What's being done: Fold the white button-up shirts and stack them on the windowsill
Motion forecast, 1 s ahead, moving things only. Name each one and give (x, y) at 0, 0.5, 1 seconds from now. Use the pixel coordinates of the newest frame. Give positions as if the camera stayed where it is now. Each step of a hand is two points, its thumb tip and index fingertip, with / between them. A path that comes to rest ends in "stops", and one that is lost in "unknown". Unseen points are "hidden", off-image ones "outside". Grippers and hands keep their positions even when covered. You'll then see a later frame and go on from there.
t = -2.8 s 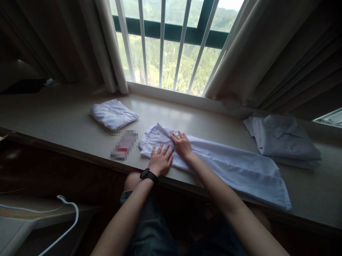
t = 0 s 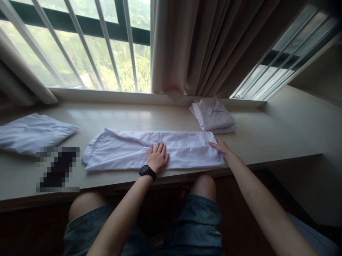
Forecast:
white button-up shirt: (156, 149) (167, 153) hidden
left hand: (170, 155)/(168, 146) (90, 157)/(83, 151) (132, 156)/(131, 146)

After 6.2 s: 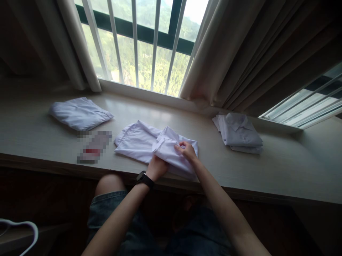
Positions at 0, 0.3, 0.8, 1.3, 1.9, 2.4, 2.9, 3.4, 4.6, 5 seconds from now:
white button-up shirt: (159, 146) (158, 148) (158, 148) (162, 150) (163, 151) (163, 155) stops
left hand: (171, 161)/(175, 154) (155, 145)/(164, 143) (159, 150)/(163, 140) (168, 149)/(168, 138) (168, 153)/(168, 143) (171, 157)/(169, 146) (184, 159)/(187, 151) (183, 157)/(186, 151) (179, 144)/(178, 142) (181, 144)/(177, 143)
right hand: (175, 145)/(177, 146) (167, 142)/(170, 143) (176, 133)/(177, 131) (196, 142)/(196, 144) (200, 150)/(206, 146) (203, 162)/(207, 155) (202, 183)/(208, 170) (208, 185)/(207, 176) (191, 159)/(194, 152) (191, 160)/(193, 151)

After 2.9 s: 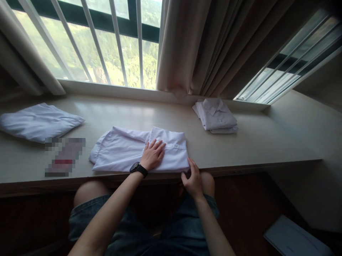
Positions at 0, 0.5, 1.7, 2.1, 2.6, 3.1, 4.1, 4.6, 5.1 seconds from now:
white button-up shirt: (143, 151) (142, 151) (142, 151) (142, 151) (145, 151) (143, 154) (152, 150) (164, 149) (167, 151)
left hand: (164, 151)/(167, 144) (163, 150)/(166, 144) (158, 138)/(157, 137) (159, 137)/(156, 137) (114, 147)/(108, 142) (101, 162)/(91, 159) (119, 130)/(114, 126) (186, 162)/(187, 150) (168, 175)/(169, 156)
right hand: (183, 171)/(187, 158) (190, 171)/(188, 163) (172, 151)/(174, 143) (172, 151)/(172, 143) (143, 167)/(143, 150) (151, 166)/(144, 158) (149, 150)/(150, 141) (187, 139)/(184, 139) (186, 145)/(189, 141)

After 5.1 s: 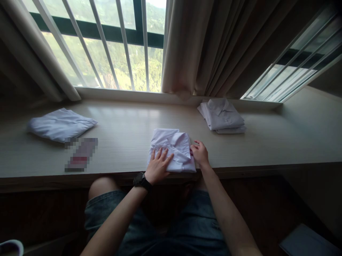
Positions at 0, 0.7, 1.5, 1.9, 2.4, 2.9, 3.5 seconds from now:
left hand: (173, 174)/(174, 155) (166, 142)/(166, 136) (155, 151)/(151, 150) (163, 138)/(161, 136) (160, 135)/(157, 133) (165, 145)/(164, 144) (175, 147)/(170, 137)
right hand: (191, 145)/(194, 141) (180, 161)/(182, 155) (195, 145)/(195, 144) (194, 148)/(197, 149) (198, 146)/(199, 147) (191, 150)/(193, 150) (180, 147)/(185, 139)

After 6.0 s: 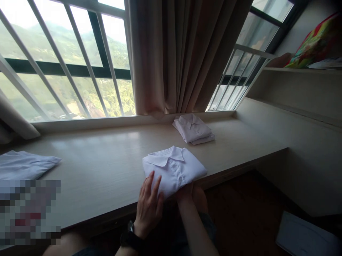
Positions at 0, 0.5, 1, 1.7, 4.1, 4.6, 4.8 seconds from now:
white button-up shirt: (174, 169) (194, 123) (192, 124) (196, 126) stops
white button-up shirt: (24, 168) (24, 168) (24, 168) (24, 168) (47, 87) (145, 137) (160, 127)
left hand: (160, 194)/(161, 176) (149, 182)/(150, 169) (149, 181)/(149, 167) (147, 182)/(150, 168) outside (104, 12)/(104, 14) outside

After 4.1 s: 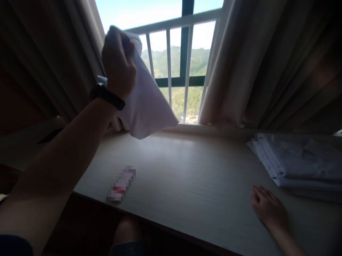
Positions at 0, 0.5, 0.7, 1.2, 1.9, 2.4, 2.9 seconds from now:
white button-up shirt: (143, 96) (237, 169) (326, 186) (297, 204) (235, 230) (228, 186) (217, 193)
left hand: (129, 48)/(130, 49) outside unknown
right hand: (254, 196)/(251, 186) (284, 230)/(287, 215) (241, 236)/(277, 201) unknown

